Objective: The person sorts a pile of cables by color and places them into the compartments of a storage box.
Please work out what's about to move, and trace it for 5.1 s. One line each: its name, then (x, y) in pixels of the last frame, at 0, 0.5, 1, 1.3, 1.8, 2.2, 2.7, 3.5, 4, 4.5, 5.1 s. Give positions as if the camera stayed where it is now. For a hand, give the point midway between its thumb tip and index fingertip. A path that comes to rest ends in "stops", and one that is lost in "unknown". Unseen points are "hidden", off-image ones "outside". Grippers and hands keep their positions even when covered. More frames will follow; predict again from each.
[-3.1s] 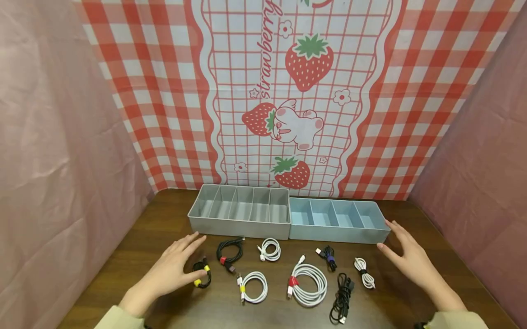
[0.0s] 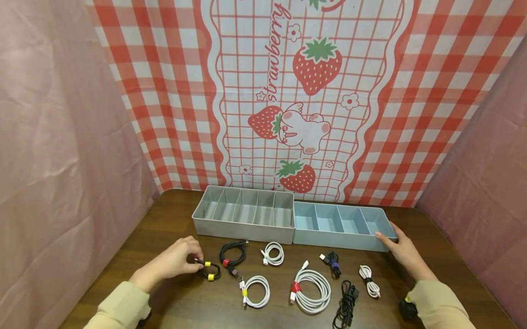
black cable with yellow ties: (207, 270) (211, 257) (213, 244) (213, 233) (215, 216) (217, 205) (218, 201) (225, 208) (227, 210) stops
left hand: (207, 263) (211, 250) (212, 238) (213, 229) (214, 212) (218, 202) (221, 197) (229, 204) stops

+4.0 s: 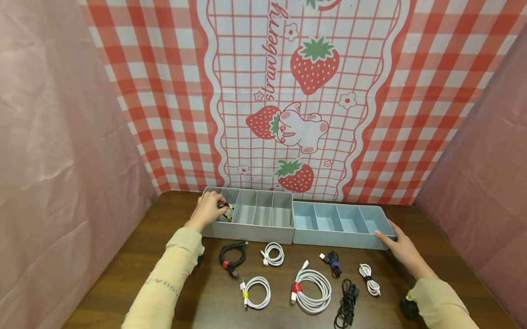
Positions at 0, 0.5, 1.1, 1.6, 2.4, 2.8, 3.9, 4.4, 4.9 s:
left hand: (232, 206) (233, 208) (231, 206) (229, 204) (234, 211) (235, 216) (234, 249) (233, 255) (234, 255)

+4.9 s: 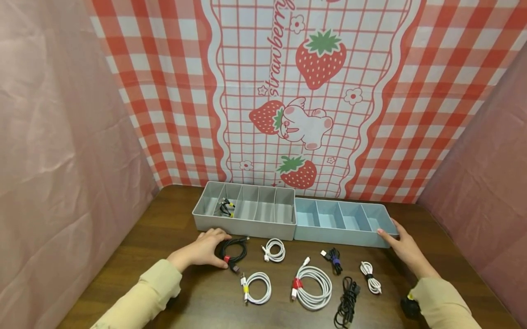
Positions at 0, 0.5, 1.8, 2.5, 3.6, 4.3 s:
black cable with red tie: (234, 251) (233, 252) (227, 251) (227, 245) (232, 226) (235, 212)
left hand: (236, 251) (236, 252) (231, 250) (232, 243) (236, 225) (238, 212)

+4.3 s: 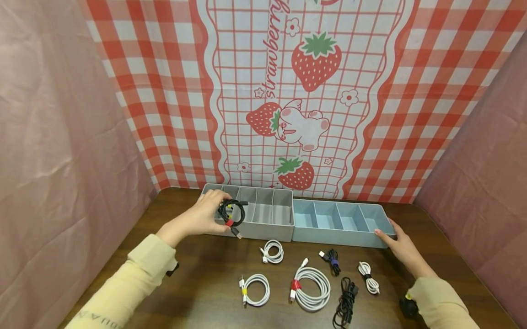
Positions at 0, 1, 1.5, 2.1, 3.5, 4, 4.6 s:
black cable with red tie: (232, 214) (234, 202) (236, 200) (239, 200) (242, 207) (241, 208) (239, 209)
left hand: (236, 213) (239, 201) (242, 199) (245, 200) (250, 206) stops

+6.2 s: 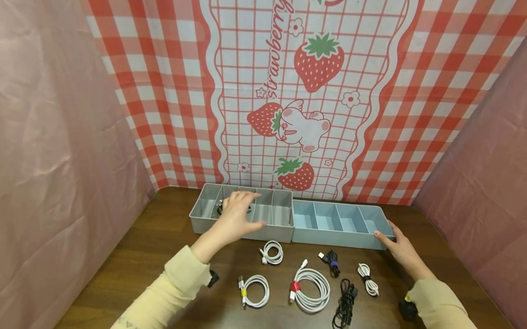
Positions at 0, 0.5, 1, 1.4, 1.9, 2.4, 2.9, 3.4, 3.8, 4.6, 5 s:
left hand: (268, 209) (285, 220) (303, 235) (317, 248) (329, 269) (339, 288) (344, 296) (346, 299) (345, 307) (339, 304) (332, 298)

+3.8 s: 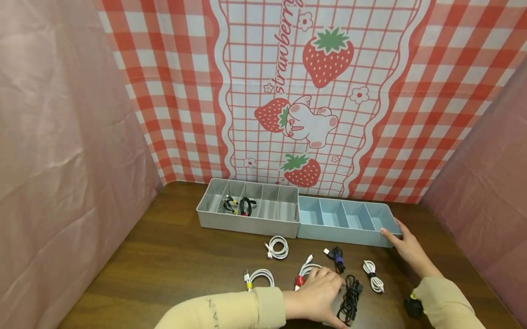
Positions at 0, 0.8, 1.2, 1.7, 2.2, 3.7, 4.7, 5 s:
plain black bundled cable: (350, 299) (349, 297) (347, 294) (344, 290) (340, 287) (328, 275) (313, 268) (310, 264)
left hand: (350, 304) (345, 301) (337, 294) (333, 285) (328, 274) (324, 264) (321, 254) (318, 250)

